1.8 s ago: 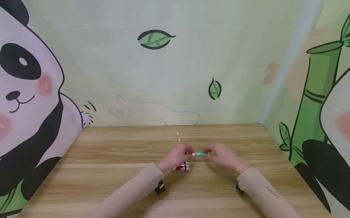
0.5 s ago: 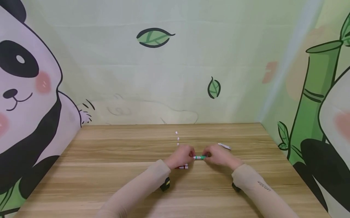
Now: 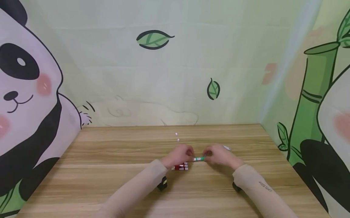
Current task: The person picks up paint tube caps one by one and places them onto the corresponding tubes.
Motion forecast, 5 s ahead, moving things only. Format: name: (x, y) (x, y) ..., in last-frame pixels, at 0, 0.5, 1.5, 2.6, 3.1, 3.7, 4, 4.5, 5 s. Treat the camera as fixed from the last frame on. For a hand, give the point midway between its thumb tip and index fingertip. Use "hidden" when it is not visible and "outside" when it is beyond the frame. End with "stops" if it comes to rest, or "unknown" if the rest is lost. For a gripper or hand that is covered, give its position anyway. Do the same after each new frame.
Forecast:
white paint tube: (227, 148) (226, 147) (223, 147) (224, 147) (228, 148) (232, 149) (235, 149) (237, 149) (240, 140)
small white tube cap: (178, 145) (178, 145) (178, 145) (178, 145) (178, 145) (179, 146) (176, 144) (170, 139) (165, 135)
left hand: (191, 153) (176, 144) (166, 145) (174, 143) (178, 144) (178, 145) (178, 145) (175, 142) (165, 134)
right hand: (200, 153) (209, 145) (217, 143) (219, 146) (223, 147) (227, 148) (229, 149) (232, 149) (234, 140)

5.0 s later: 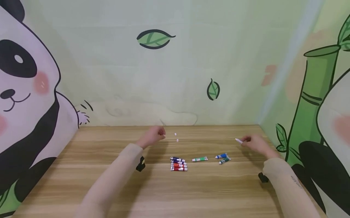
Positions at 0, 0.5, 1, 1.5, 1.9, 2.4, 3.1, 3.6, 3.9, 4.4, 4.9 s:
white paint tube: (240, 141) (229, 137) (214, 136) (203, 138) (195, 140) (192, 143) (192, 149) stops
small white tube cap: (165, 135) (166, 133) (177, 133) (182, 132) (184, 138) (185, 141) (186, 148) (184, 148) (183, 149) stops
left hand: (165, 134) (166, 131) (175, 132) (181, 132) (182, 137) (184, 140) (183, 147) (181, 144) stops
right hand: (234, 141) (223, 136) (210, 136) (198, 138) (192, 139) (190, 142) (188, 147) (187, 147) stops

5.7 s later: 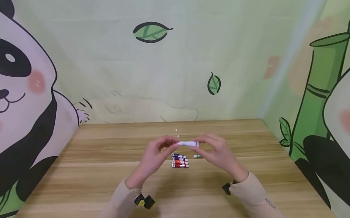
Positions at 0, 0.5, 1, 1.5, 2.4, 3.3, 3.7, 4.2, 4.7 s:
white paint tube: (189, 144) (189, 147) (188, 146) (187, 144) (189, 147) (201, 146) (203, 152) (204, 156) (204, 157)
small white tube cap: (179, 144) (178, 146) (179, 145) (177, 143) (178, 147) (191, 146) (196, 152) (197, 157) (196, 157)
left hand: (177, 141) (178, 143) (178, 143) (176, 141) (177, 144) (189, 146) (193, 150) (193, 155) (193, 155)
right hand: (189, 144) (190, 146) (190, 145) (189, 144) (191, 146) (201, 145) (205, 150) (203, 154) (203, 155)

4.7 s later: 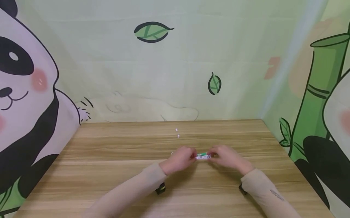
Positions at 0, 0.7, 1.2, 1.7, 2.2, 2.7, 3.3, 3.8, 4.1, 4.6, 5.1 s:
left hand: (193, 155) (192, 156) (191, 155) (188, 145) (173, 140) (166, 141) (162, 143) (162, 143) (165, 141) (176, 134) (178, 133)
right hand: (203, 155) (203, 155) (203, 155) (206, 149) (214, 147) (219, 145) (217, 148) stops

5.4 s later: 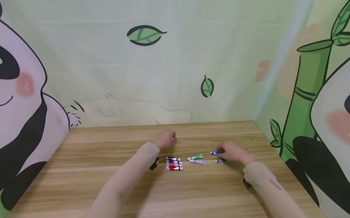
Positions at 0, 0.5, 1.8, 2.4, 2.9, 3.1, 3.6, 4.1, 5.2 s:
blue paint tube: (215, 153) (216, 153) (218, 144) (218, 133) (216, 135) (215, 135) (203, 135) (191, 134) (183, 139)
small white tube cap: hidden hidden hidden (145, 116) (136, 123) (138, 124) (150, 128) (160, 130) (172, 139)
left hand: (171, 137) (172, 137) (159, 118) (146, 117) (138, 121) (140, 123) (150, 127) (160, 130) (171, 138)
right hand: (211, 151) (211, 151) (213, 143) (212, 133) (210, 134) (209, 134) (198, 135) (187, 135) (179, 139)

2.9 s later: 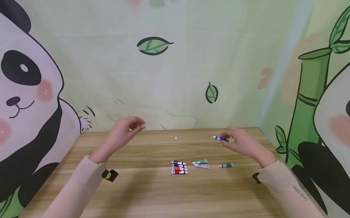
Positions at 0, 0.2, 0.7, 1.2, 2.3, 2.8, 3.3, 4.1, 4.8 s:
blue paint tube: (220, 139) (219, 138) (207, 138) (195, 136) (188, 141) (187, 142) (188, 143) stops
small white tube cap: (144, 125) (145, 127) (157, 130) (166, 131) (177, 141) (177, 142) stops
left hand: (146, 124) (147, 126) (157, 129) (166, 132) (177, 140) (176, 141) (176, 140) (177, 142) (176, 143)
right hand: (215, 138) (213, 138) (202, 138) (192, 137) (184, 141) (184, 142) stops

